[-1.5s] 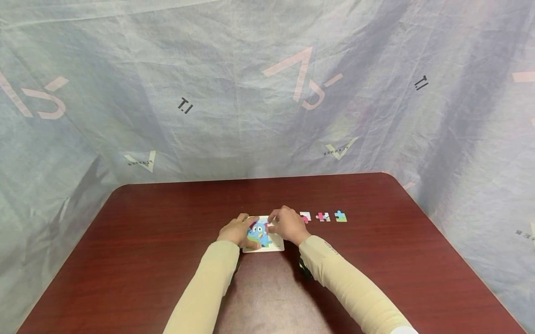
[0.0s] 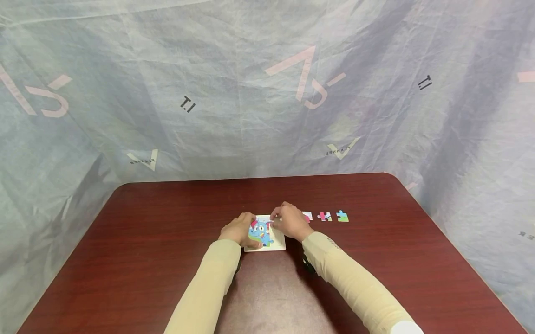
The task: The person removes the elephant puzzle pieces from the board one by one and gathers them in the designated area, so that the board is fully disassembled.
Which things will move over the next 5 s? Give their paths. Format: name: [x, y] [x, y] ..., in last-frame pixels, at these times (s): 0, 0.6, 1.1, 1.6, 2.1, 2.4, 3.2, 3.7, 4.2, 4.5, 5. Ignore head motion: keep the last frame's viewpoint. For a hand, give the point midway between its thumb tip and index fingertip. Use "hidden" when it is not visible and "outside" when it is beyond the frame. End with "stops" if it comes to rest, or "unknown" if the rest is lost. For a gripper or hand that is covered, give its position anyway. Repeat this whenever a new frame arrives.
light blue and white puzzle piece with pink tabs: [264, 222] [264, 221] [264, 222] [264, 221] [265, 221] [266, 222] [269, 221] [274, 218] [285, 220] [295, 221] [305, 227]
right hand: [273, 223] [273, 222] [274, 223] [270, 226] [272, 227] [274, 226] [275, 223] [281, 221] [291, 222] [300, 224] [311, 230]

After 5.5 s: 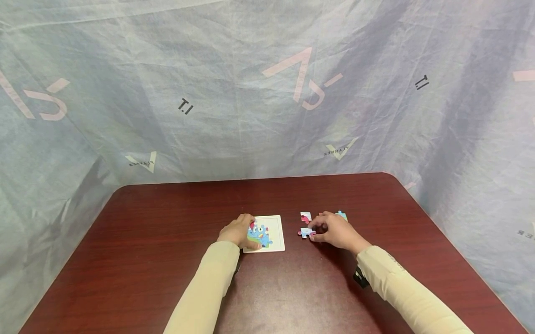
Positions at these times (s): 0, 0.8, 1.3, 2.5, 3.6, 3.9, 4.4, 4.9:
right hand: [313, 234] [309, 233] [295, 231] [267, 233] stops

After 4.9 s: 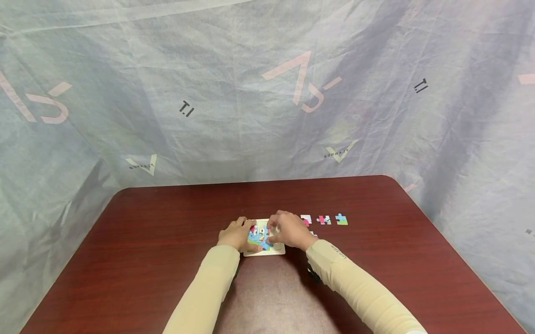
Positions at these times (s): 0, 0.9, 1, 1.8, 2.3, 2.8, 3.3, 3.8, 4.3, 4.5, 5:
blue puzzle piece with elephant eye: [264, 232] [270, 228] [272, 228] [293, 226] [307, 228] [319, 230] [327, 233] stops
right hand: [271, 238] [276, 231] [278, 231] [299, 229] [313, 229] [324, 232] [332, 235] [333, 237] [328, 232] [322, 233] [304, 235]

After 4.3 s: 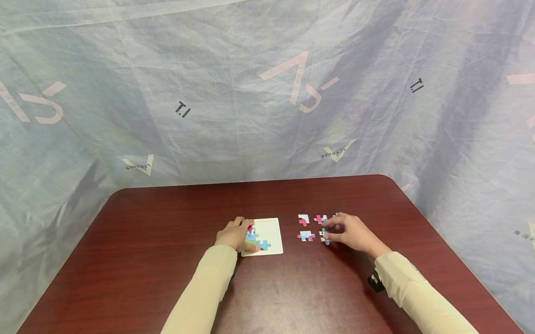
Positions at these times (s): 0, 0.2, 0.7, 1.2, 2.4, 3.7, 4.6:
right hand: [326, 232] [320, 233] [302, 235] [285, 238] [268, 247] stops

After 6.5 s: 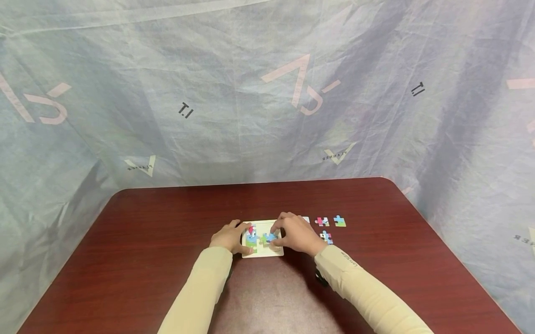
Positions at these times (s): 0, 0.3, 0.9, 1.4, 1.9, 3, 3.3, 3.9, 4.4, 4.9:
blue and green puzzle piece with elephant legs: [267, 238] [274, 233] [295, 230] [310, 227] [323, 227] [342, 235] [344, 238] stops
right hand: [274, 240] [280, 236] [300, 232] [316, 229] [328, 228] [347, 238] [349, 241] [348, 239] [338, 231] [326, 228]

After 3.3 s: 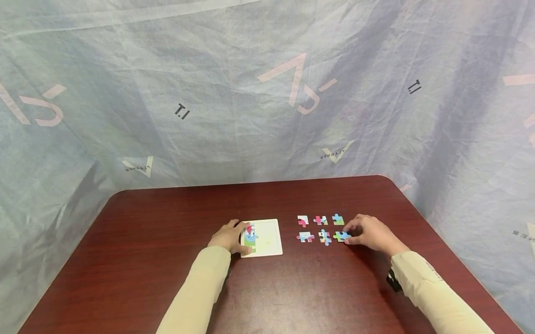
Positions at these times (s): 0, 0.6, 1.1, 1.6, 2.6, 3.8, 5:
right hand: [347, 239] [347, 237] [336, 229] [325, 227] [296, 230] [262, 232] [255, 235]

